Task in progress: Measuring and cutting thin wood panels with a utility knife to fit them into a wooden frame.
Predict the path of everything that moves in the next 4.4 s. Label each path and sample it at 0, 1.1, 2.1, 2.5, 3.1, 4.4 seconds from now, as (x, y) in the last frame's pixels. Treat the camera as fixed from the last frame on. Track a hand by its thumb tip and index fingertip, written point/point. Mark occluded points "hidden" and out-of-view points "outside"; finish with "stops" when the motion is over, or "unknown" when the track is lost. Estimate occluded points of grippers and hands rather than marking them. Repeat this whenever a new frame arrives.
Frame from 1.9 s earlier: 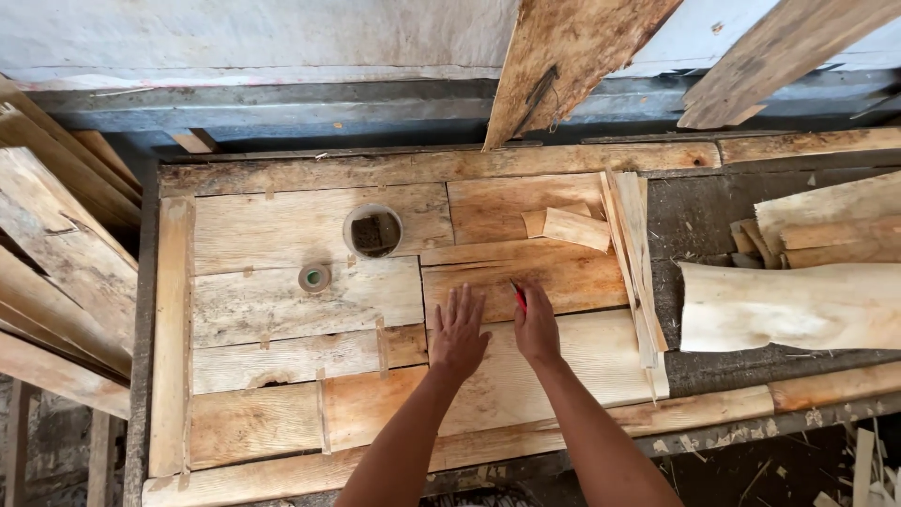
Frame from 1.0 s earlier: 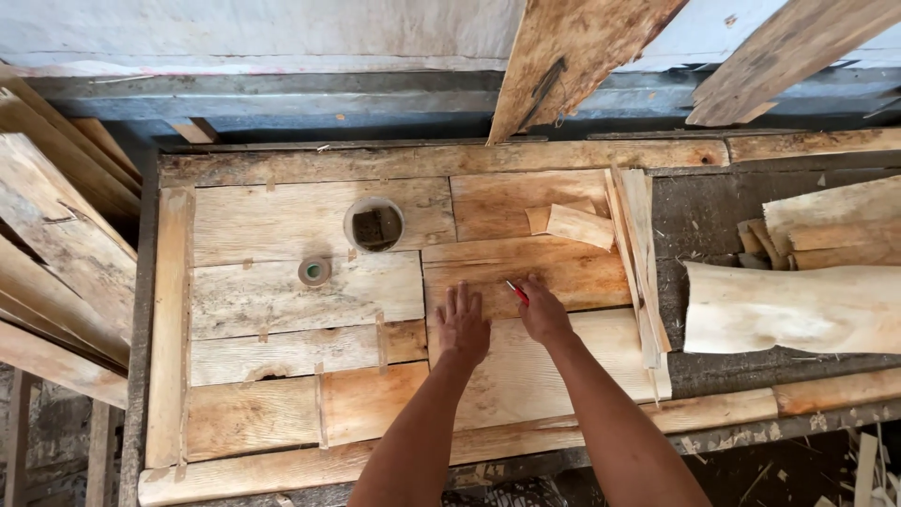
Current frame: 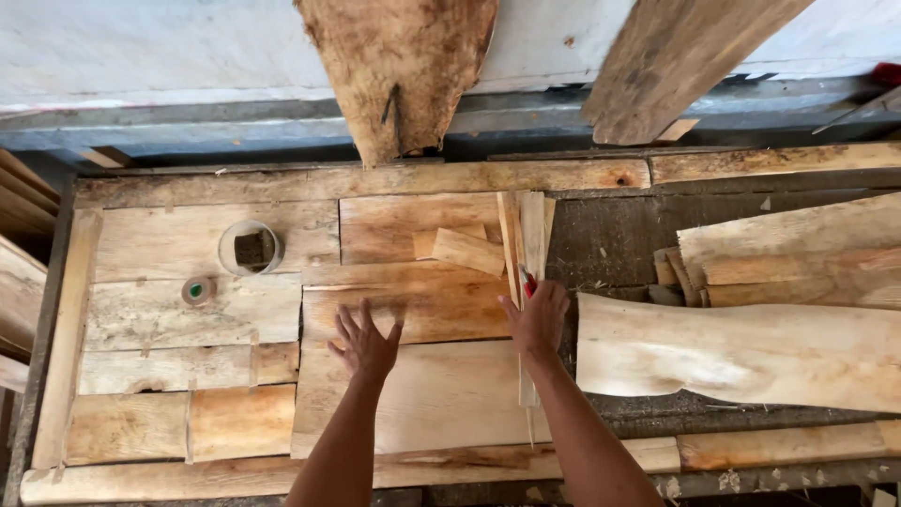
red utility knife: (529, 284) (527, 281) (414, 204) (417, 234) (335, 293) (390, 286)
bundle of thin pale wood strips: (527, 282) (517, 265) (420, 215) stops
right hand: (501, 298)/(536, 287) (515, 302)/(535, 280) (418, 225)/(417, 194) (404, 251)/(425, 230) (349, 305)/(333, 285) (401, 293)/(391, 277)

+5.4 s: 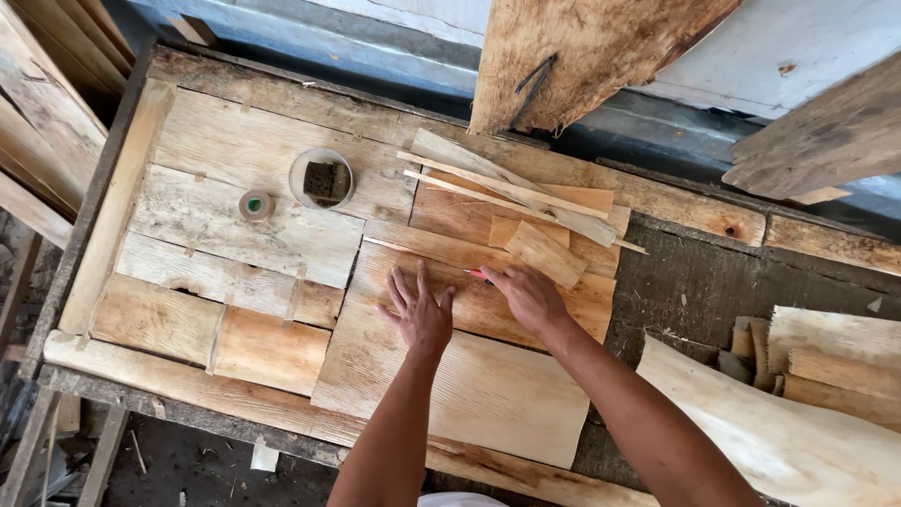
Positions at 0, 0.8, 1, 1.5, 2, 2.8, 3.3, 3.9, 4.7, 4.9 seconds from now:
red utility knife: (480, 275) (477, 279) (476, 279) (486, 280) (493, 283) (509, 287) (520, 289) (541, 292) (560, 295) (560, 294)
left hand: (452, 289)/(420, 261) (470, 298)/(446, 262) (469, 297)/(445, 261) (485, 292)/(451, 261) (486, 294)/(452, 262) (482, 294)/(451, 260) (484, 293)/(452, 259) (484, 293)/(453, 258) (511, 301)/(496, 265) (548, 305)/(512, 270)
right hand: (512, 285)/(484, 265) (501, 287)/(481, 271) (505, 289)/(481, 271) (510, 292)/(489, 271) (528, 297)/(500, 273) (547, 298)/(515, 277) (558, 300)/(526, 279) (584, 303)/(548, 281) (598, 306)/(568, 285) (598, 305)/(569, 285)

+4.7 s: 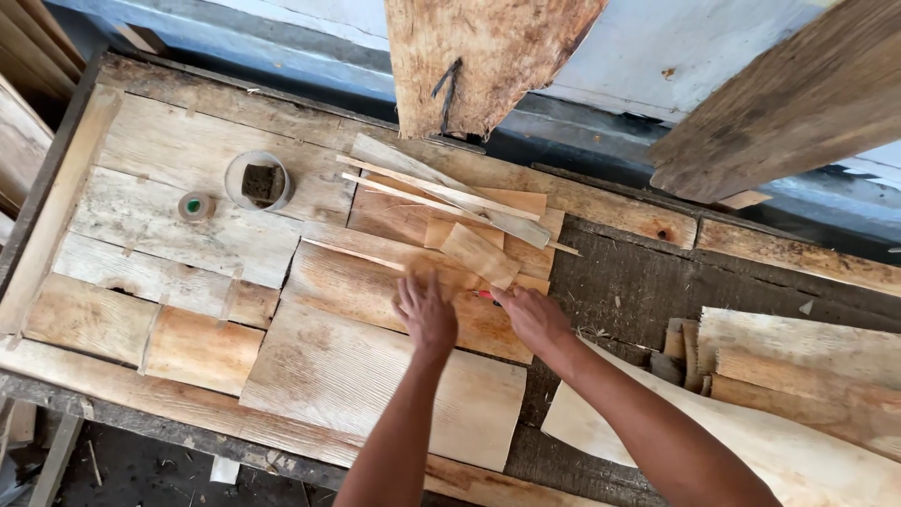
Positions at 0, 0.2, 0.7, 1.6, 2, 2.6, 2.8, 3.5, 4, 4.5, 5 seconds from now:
red utility knife: (486, 296) (486, 295) (496, 295) (549, 309) (569, 315) (510, 269) (498, 265) (509, 255) stops
left hand: (446, 303)/(430, 267) (478, 307)/(443, 271) (477, 307)/(443, 271) (478, 307)/(446, 268) (476, 310)/(446, 270) (477, 309)/(441, 269) (476, 310)/(440, 279) (479, 309)/(444, 278) (478, 307)/(444, 278) (481, 308)/(442, 281) (480, 307)/(443, 285)
right hand: (521, 306)/(495, 286) (521, 306)/(496, 286) (535, 309)/(506, 287) (587, 321)/(558, 302) (606, 324)/(578, 309) (510, 283)/(523, 273) (499, 279)/(514, 265) (503, 270)/(515, 264) (506, 269)/(515, 259) (508, 275)/(516, 270) (508, 274)/(516, 267)

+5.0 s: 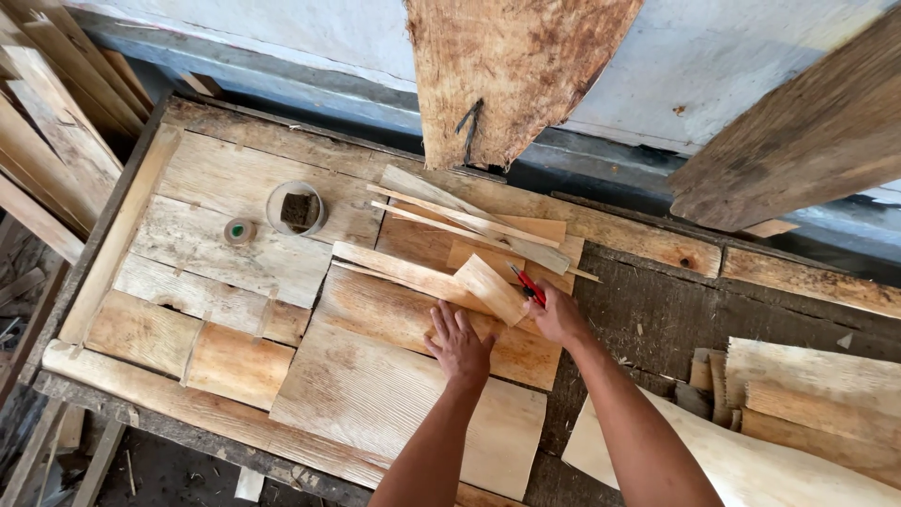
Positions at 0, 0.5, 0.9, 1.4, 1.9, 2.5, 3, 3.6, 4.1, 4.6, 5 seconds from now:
red utility knife: (529, 284) (533, 275) (467, 292) (388, 267) (387, 266) (390, 258) (412, 285) (420, 296) (476, 275) stops
long orange veneer strip: (442, 284) (440, 278) (429, 275) (427, 277) (427, 275) (431, 276) (424, 271) stops
small pale rectangular veneer piece: (491, 289) (490, 280) (469, 277) (469, 277) (469, 277) (469, 277) (469, 277) (469, 277) (450, 268) (456, 267) (457, 265)
left hand: (496, 335)/(460, 312) (483, 338)/(460, 312) (405, 315)/(391, 290) (363, 295)/(360, 274) (362, 297)/(354, 270) stops
right hand: (525, 303)/(532, 296) (524, 282)/(533, 272) (447, 295)/(460, 293) (368, 275)/(374, 257) (369, 273)/(375, 251) (369, 270)/(379, 247) (387, 283)/(392, 270) (408, 293)/(405, 288) (443, 285)/(466, 272) (451, 299)/(473, 262) (452, 299)/(470, 267)

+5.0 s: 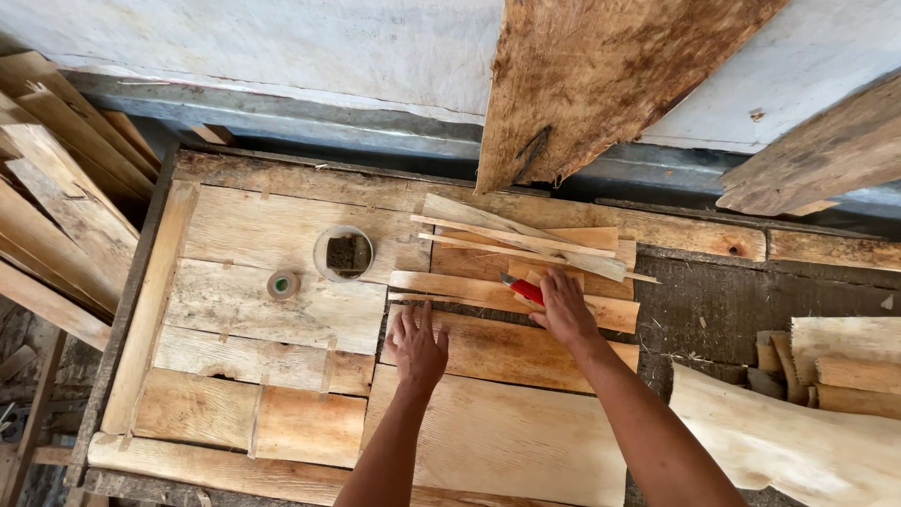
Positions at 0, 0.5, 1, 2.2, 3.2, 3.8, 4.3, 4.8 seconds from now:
red utility knife: (525, 290) (529, 300) (510, 339) (532, 378) stops
long orange veneer strip: (510, 299) (510, 299) (510, 299) (515, 306) (501, 300) (498, 273) stops
small pale rectangular veneer piece: (534, 284) (533, 286) (553, 301) (537, 303) (561, 327) (563, 290) (557, 283) (555, 286)
small orange veneer piece: (524, 269) (524, 269) (524, 269) (525, 288) (537, 287) hidden hidden hidden
left hand: (445, 328)/(424, 302) (446, 326)/(425, 300) (444, 325)/(425, 300) (444, 326)/(426, 303) (526, 335)/(521, 335) (543, 289)/(546, 300) (539, 281)/(539, 296) (536, 285)/(539, 296)
right hand: (532, 319)/(544, 284) (539, 303)/(544, 291) (521, 348)/(526, 343) (532, 322)/(550, 286) (536, 340)/(558, 296) (561, 258)/(560, 245) (552, 253)/(558, 219) (552, 258)/(554, 225)

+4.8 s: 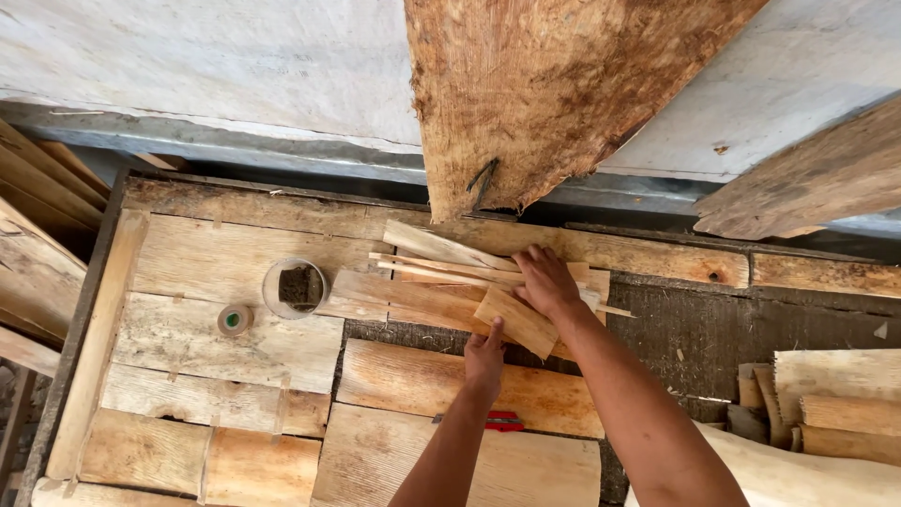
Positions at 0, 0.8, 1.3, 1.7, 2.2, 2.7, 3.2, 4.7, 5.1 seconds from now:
bundle of thin pale wood strips: (486, 268) (492, 264) (519, 285) (525, 317) (499, 355) (351, 365) (187, 399) (189, 414) (189, 414)
long orange veneer strip: (450, 304) (450, 309) (457, 321) (454, 367) (477, 391) (320, 392) (144, 411) (160, 401) (160, 401)
small pale rectangular veneer piece: (517, 323) (517, 324) (518, 343) (512, 393) hidden hidden hidden hidden hidden
left hand: (499, 320)/(503, 331) (500, 321)/(503, 335) (500, 334)/(504, 336) (493, 375)/(499, 378) (491, 404)/(506, 398) (352, 415)/(360, 403) (180, 424)/(166, 413) (420, 458)/(411, 414) (432, 440)/(411, 408)
right hand: (515, 292)/(517, 255) (520, 290)/(525, 260) (543, 309)/(555, 273) (554, 371)/(565, 344) (504, 410)/(525, 386) (387, 407)/(388, 366) (213, 412)/(218, 380) (462, 453)/(465, 439) (474, 433)/(480, 419)

